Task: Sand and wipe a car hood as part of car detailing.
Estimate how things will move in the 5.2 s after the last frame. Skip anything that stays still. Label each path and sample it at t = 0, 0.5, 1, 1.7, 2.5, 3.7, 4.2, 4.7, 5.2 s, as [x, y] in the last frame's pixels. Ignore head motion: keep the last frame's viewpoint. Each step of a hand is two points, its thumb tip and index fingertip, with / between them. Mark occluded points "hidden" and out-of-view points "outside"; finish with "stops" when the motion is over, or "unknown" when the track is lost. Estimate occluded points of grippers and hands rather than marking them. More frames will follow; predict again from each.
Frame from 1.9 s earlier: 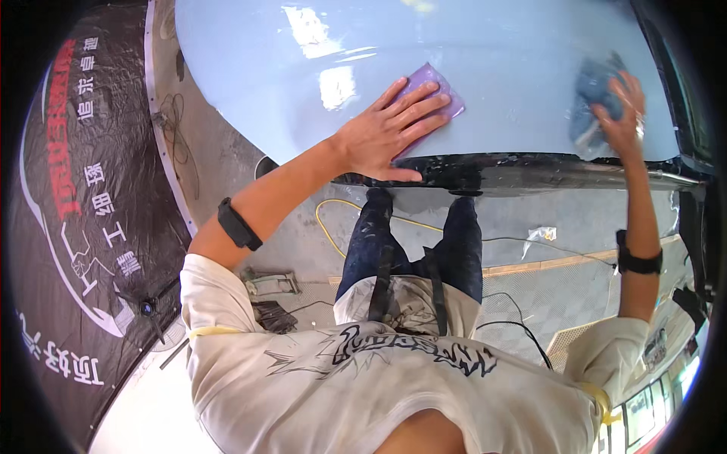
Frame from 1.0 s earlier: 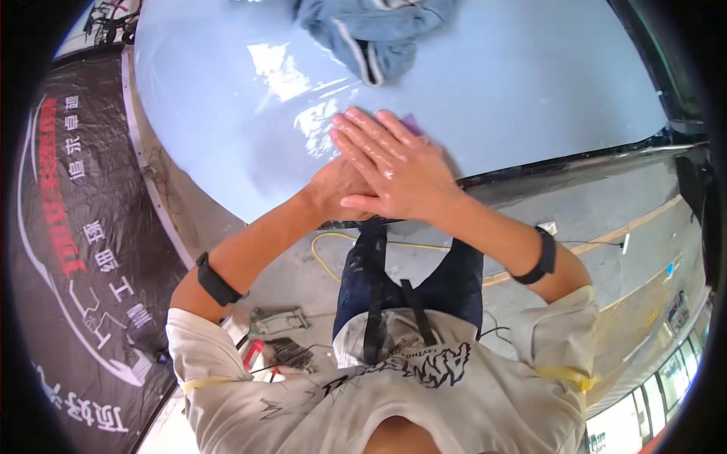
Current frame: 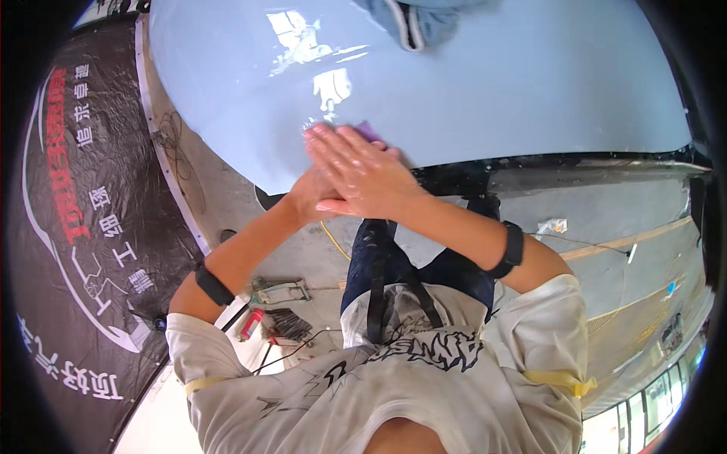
purple sandpaper sheet: [365, 134] [586, 119] [399, 132] hidden hidden [525, 117] [381, 143] [639, 85] [672, 94]
left hand: [376, 190]/[391, 148] [589, 179]/[592, 166] [398, 197]/[419, 158] [500, 175]/[517, 145] [440, 132]/[463, 112] [548, 158]/[564, 141] [437, 185]/[449, 154] [651, 160]/[662, 128] [663, 160]/[683, 125]
right hand: [321, 201]/[316, 137] [572, 152]/[585, 84] [341, 196]/[345, 131] [459, 141]/[469, 71] [473, 102]/[505, 39] [528, 129]/[540, 67] [391, 167]/[389, 100] unknown

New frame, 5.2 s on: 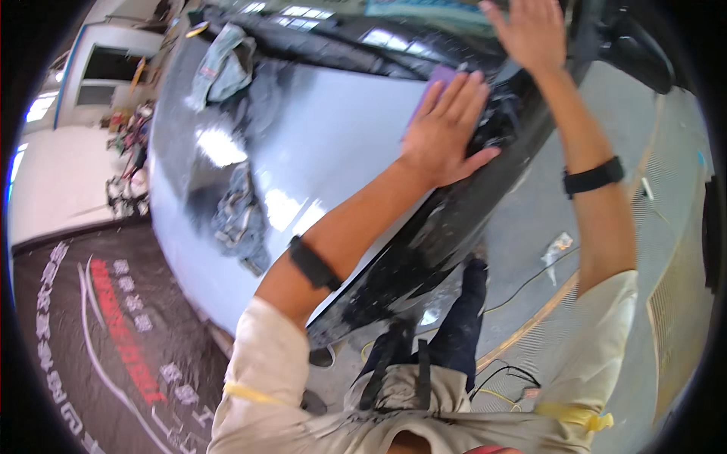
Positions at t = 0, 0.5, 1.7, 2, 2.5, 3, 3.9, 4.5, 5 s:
purple sandpaper sheet: [438, 89] [446, 107] [423, 117] stops
left hand: [494, 154]/[480, 91] [491, 174]/[474, 109] [477, 168]/[448, 107] unknown

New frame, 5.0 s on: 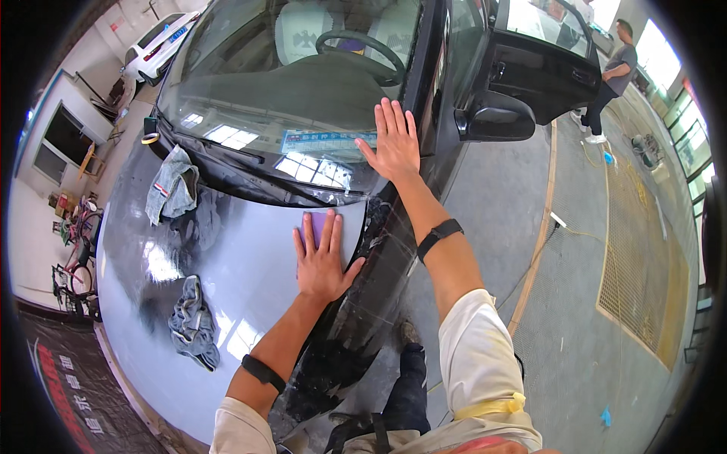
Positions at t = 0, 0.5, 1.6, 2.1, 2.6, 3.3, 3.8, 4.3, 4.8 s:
purple sandpaper sheet: [318, 229] hidden [308, 298] [311, 279] [326, 265] [332, 241] [332, 210] [328, 206] [318, 255]
right hand: [358, 139]/[380, 104] [359, 139]/[380, 104] [371, 126]/[388, 92] [374, 133]/[388, 100] [368, 134]/[382, 99] [368, 133]/[385, 101] [362, 133]/[380, 101] [359, 127]/[379, 93] [357, 138]/[378, 103]

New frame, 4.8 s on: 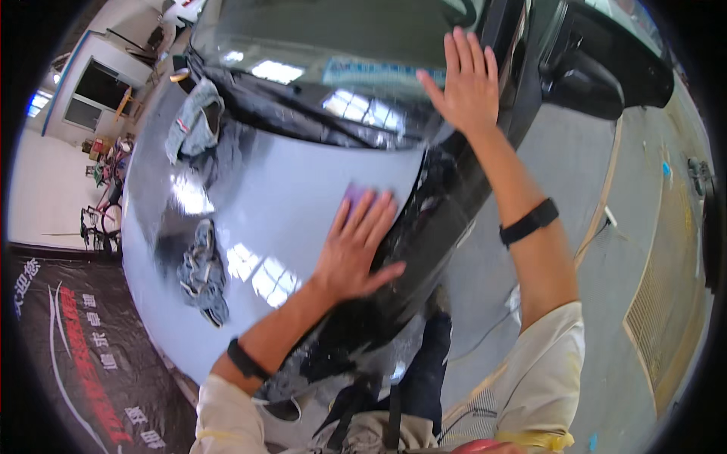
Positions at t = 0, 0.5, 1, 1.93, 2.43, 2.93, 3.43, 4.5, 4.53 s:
purple sandpaper sheet: [359, 204] [368, 196] [351, 226] [350, 212] [293, 329] [297, 262] [213, 380] [206, 375] [207, 376]
blue towel with white trim: [202, 274] [202, 274] [202, 274] [202, 274] [202, 274] [202, 274] [198, 284] [210, 355] [206, 350]
left hand: [406, 265]/[393, 200] [412, 254]/[404, 193] [387, 288]/[386, 233] [398, 272]/[386, 212] [332, 367]/[317, 333] [344, 309]/[319, 261] [231, 372]/[209, 366] [206, 362]/[197, 368] [206, 364]/[197, 370]

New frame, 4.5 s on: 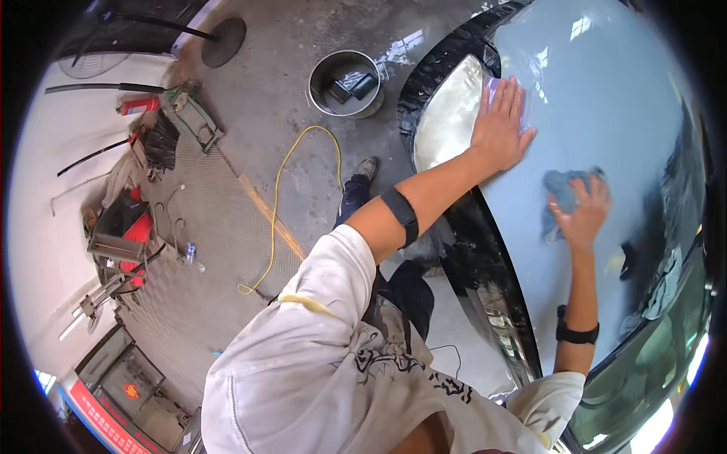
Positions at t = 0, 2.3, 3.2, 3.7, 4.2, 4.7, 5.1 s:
purple sandpaper sheet: [504, 99] hidden hidden [542, 260] [559, 314] [567, 350] [566, 370]
blue towel with white trim: [571, 200] hidden [644, 249] stops
left hand: [536, 132]/[520, 86] [544, 362]/[565, 363] [524, 377]/[546, 375] [485, 260]/[505, 265] [522, 367]/[546, 366] [535, 354]/[554, 361] [537, 378]/[558, 379]
right hand: [555, 196]/[571, 181] [560, 358]/[576, 363] unknown

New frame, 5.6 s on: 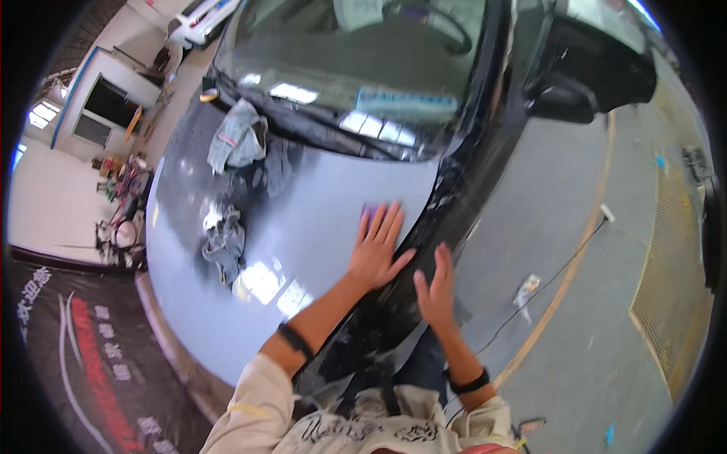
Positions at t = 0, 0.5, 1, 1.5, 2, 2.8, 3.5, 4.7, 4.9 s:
purple sandpaper sheet: [373, 217] [376, 214] [401, 171] [397, 192] [397, 199] [290, 185] [269, 186] [323, 175] [334, 163]
left hand: [413, 252]/[399, 211] [418, 249]/[406, 205] [444, 205]/[431, 162] [429, 239]/[428, 193] [436, 237]/[425, 193] [329, 171]/[293, 161] [309, 170]/[277, 166] [339, 177]/[309, 173] [316, 212]/[288, 208]
right hand: [418, 275]/[440, 249] [456, 230]/[474, 209] [473, 255]/[489, 236] unknown

